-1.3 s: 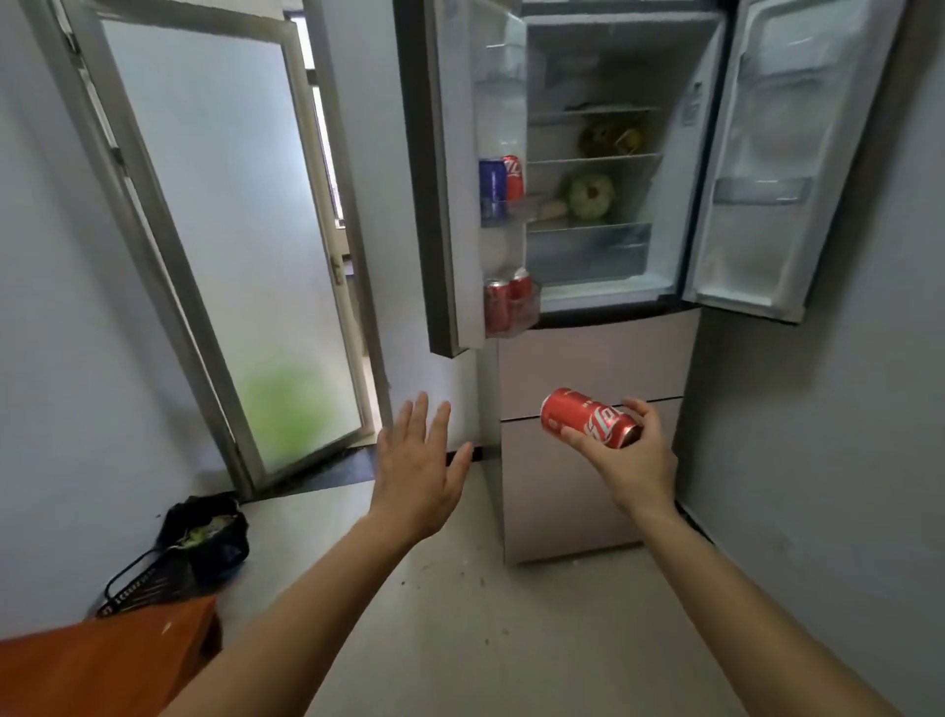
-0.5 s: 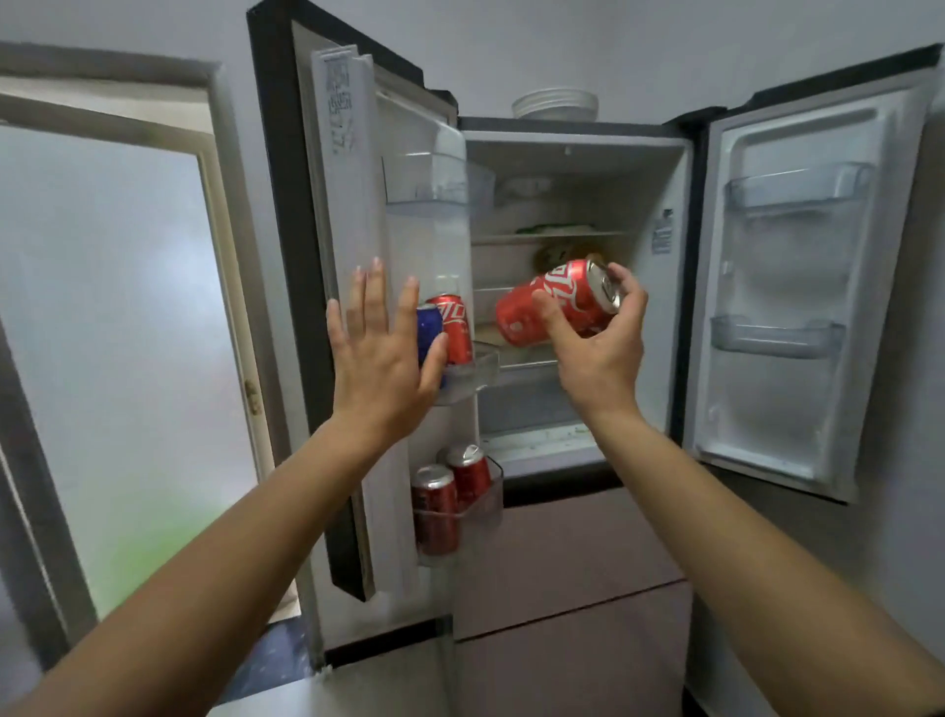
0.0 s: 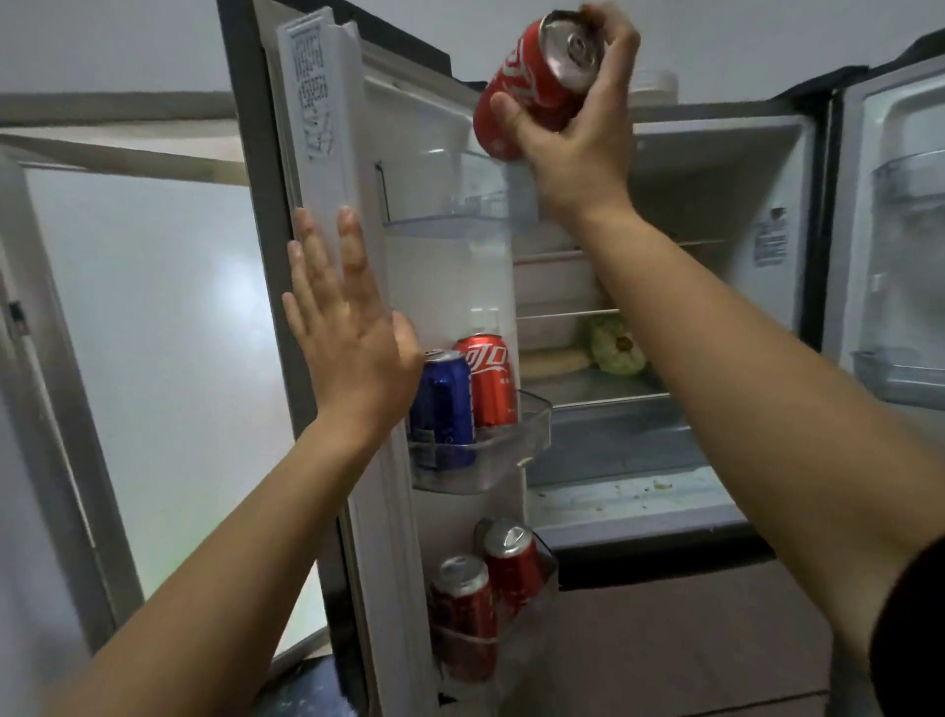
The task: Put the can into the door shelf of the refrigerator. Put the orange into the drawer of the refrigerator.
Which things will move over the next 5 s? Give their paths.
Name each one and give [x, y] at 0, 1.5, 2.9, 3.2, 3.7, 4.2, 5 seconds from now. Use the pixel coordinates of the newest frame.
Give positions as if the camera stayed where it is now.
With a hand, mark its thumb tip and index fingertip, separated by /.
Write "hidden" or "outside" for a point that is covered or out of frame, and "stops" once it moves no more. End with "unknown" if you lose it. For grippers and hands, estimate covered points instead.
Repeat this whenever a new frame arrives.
red Coca-Cola can: [537, 84] [454, 184] hidden hidden hidden hidden hidden
left hand: [391, 311]/[340, 212] [382, 295]/[320, 226] unknown
right hand: [507, 114]/[587, 52] [500, 229]/[493, 182] unknown

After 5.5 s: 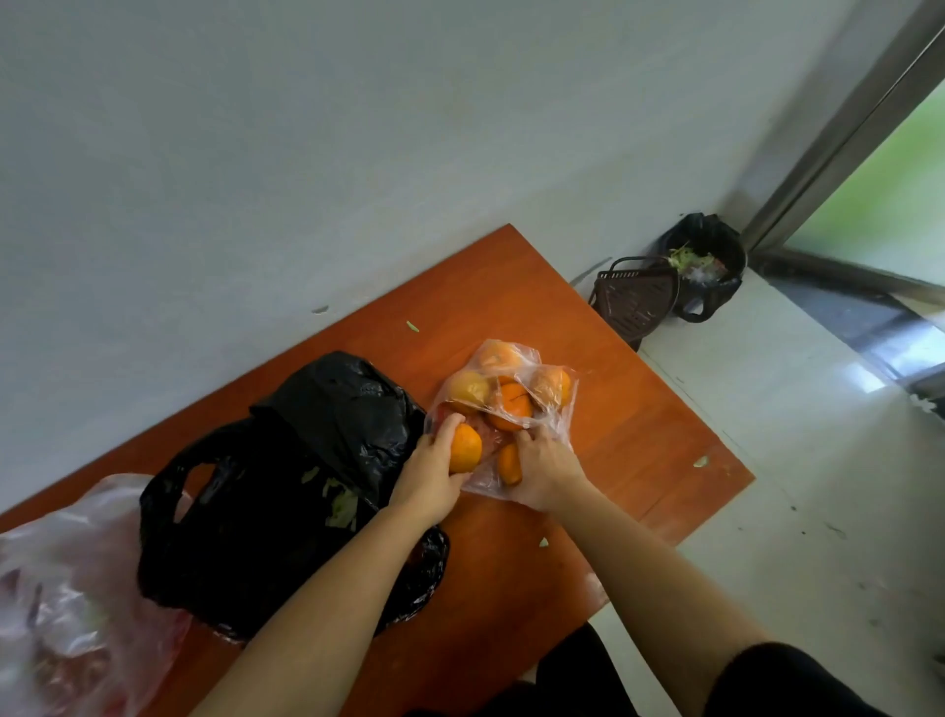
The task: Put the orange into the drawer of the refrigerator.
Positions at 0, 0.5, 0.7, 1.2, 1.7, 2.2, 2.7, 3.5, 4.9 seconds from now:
orange: [461, 446] [438, 399] [476, 368] outside hidden hidden hidden hidden hidden
orange: [511, 463] [575, 390] [709, 403] hidden hidden hidden hidden hidden hidden
left hand: [467, 472]/[460, 413] [460, 423]/[429, 363] [513, 385]/[463, 322] outside unknown
right hand: [491, 488]/[516, 430] [531, 410]/[568, 371] [652, 401]/[713, 370] unknown

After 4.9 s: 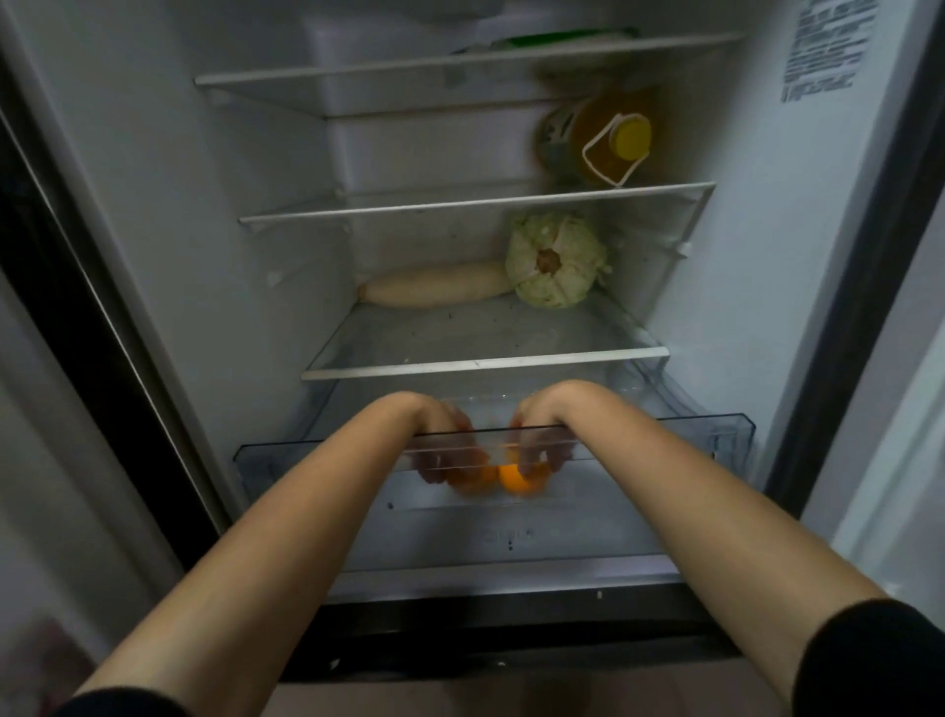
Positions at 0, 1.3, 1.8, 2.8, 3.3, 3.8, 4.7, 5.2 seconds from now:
left hand: [470, 468]/[458, 465] outside unknown
right hand: [527, 471]/[532, 456] outside/[414, 674] unknown

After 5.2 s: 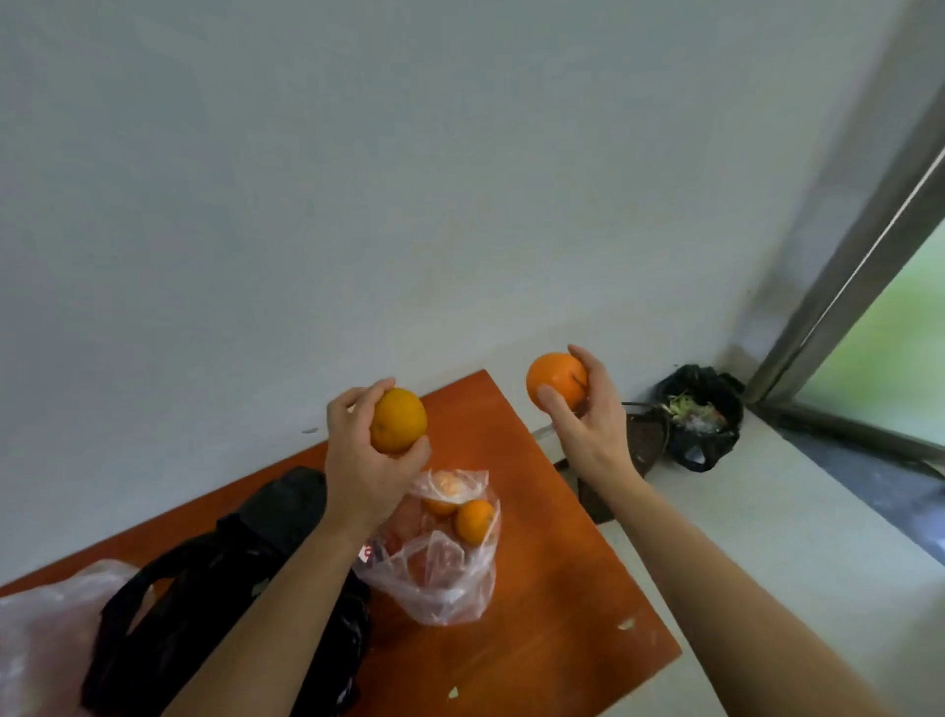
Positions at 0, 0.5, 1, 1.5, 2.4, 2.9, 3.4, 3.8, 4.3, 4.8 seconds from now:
yellowish orange: [397, 420] [609, 437] hidden hidden hidden hidden hidden hidden hidden hidden
orange: [557, 381] [932, 523] hidden hidden hidden hidden hidden hidden hidden hidden
left hand: [424, 444]/[393, 386] [635, 494]/[618, 379] unknown
right hand: [540, 390]/[566, 350] [890, 525]/outside unknown

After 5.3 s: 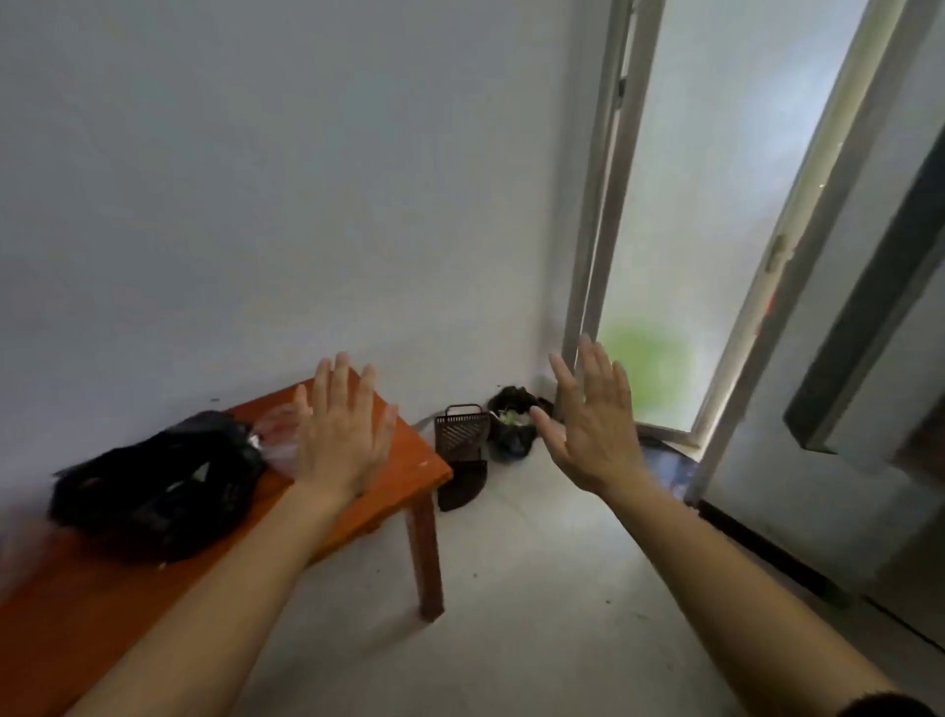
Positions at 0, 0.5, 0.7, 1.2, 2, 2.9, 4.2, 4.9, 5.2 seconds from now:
orange: hidden [309, 424] [309, 424] [309, 424] [319, 424] [294, 433] [321, 310] outside outside
orange: hidden [324, 426] [324, 426] [324, 426] [324, 427] [316, 437] [387, 352] outside outside
left hand: [395, 406]/[371, 372] [205, 398]/[192, 375] [200, 381]/[197, 358] [211, 381]/[226, 371] [306, 427]/[325, 408] [284, 421]/[297, 420] [330, 329]/[329, 296] outside outside
right hand: [543, 409]/[563, 356] [339, 381]/[352, 341] [312, 372]/[319, 341] [299, 380]/[301, 374] [316, 434]/[331, 414] [311, 447]/[323, 421] [369, 375]/[394, 334] outside outside

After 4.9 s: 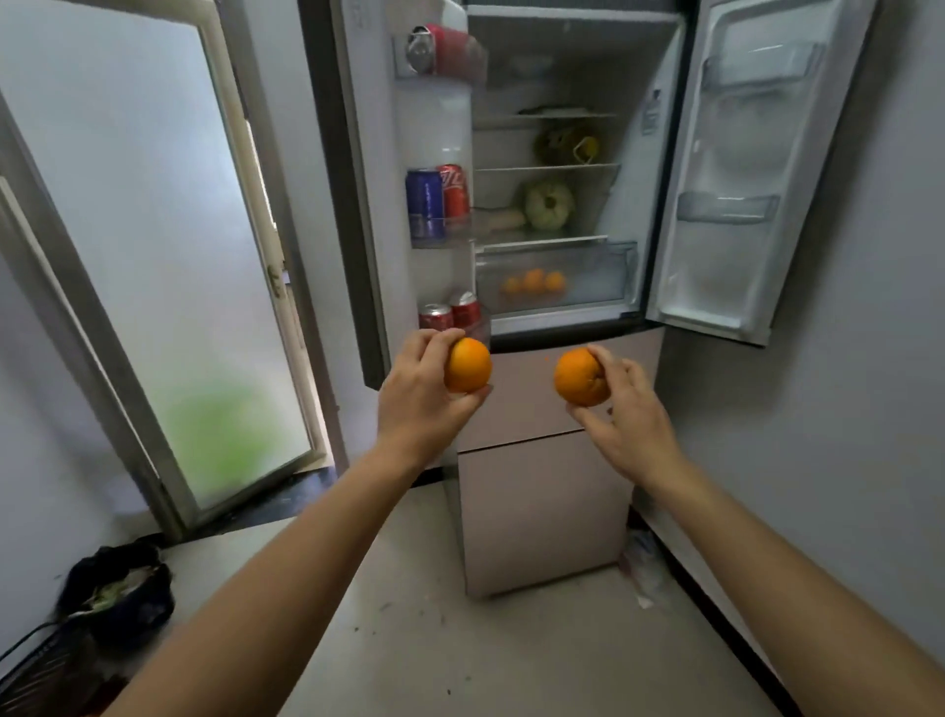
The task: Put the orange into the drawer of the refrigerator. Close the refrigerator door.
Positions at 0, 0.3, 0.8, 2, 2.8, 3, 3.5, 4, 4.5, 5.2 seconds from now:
orange: [467, 365] [550, 310] [562, 226] [517, 264] [518, 270] [518, 270] [518, 270] hidden hidden hidden
orange: [582, 377] [630, 310] [606, 229] [570, 267] [576, 274] stops
clear refrigerator drawer: [555, 278] [555, 278] [555, 278] [555, 278] [555, 278] [555, 278] [553, 274] [543, 262] [541, 261] [549, 259]
left hand: [490, 392]/[459, 336] [563, 333]/[543, 287] [572, 240]/[555, 210] [521, 264]/[499, 256] [527, 248]/[515, 252] [535, 216]/[526, 222] [534, 267]/[528, 250] [524, 261]/[518, 236] [522, 262]/[516, 238] [637, 283]/[630, 273]
right hand: [566, 407]/[590, 346] [616, 334]/[641, 284] [597, 247]/[613, 211] [572, 269]/[578, 272] [567, 240]/[572, 246] [573, 223]/[575, 231] [574, 270]/[586, 241] [557, 270]/[567, 239] [560, 276]/[567, 235] [683, 295]/[681, 274]

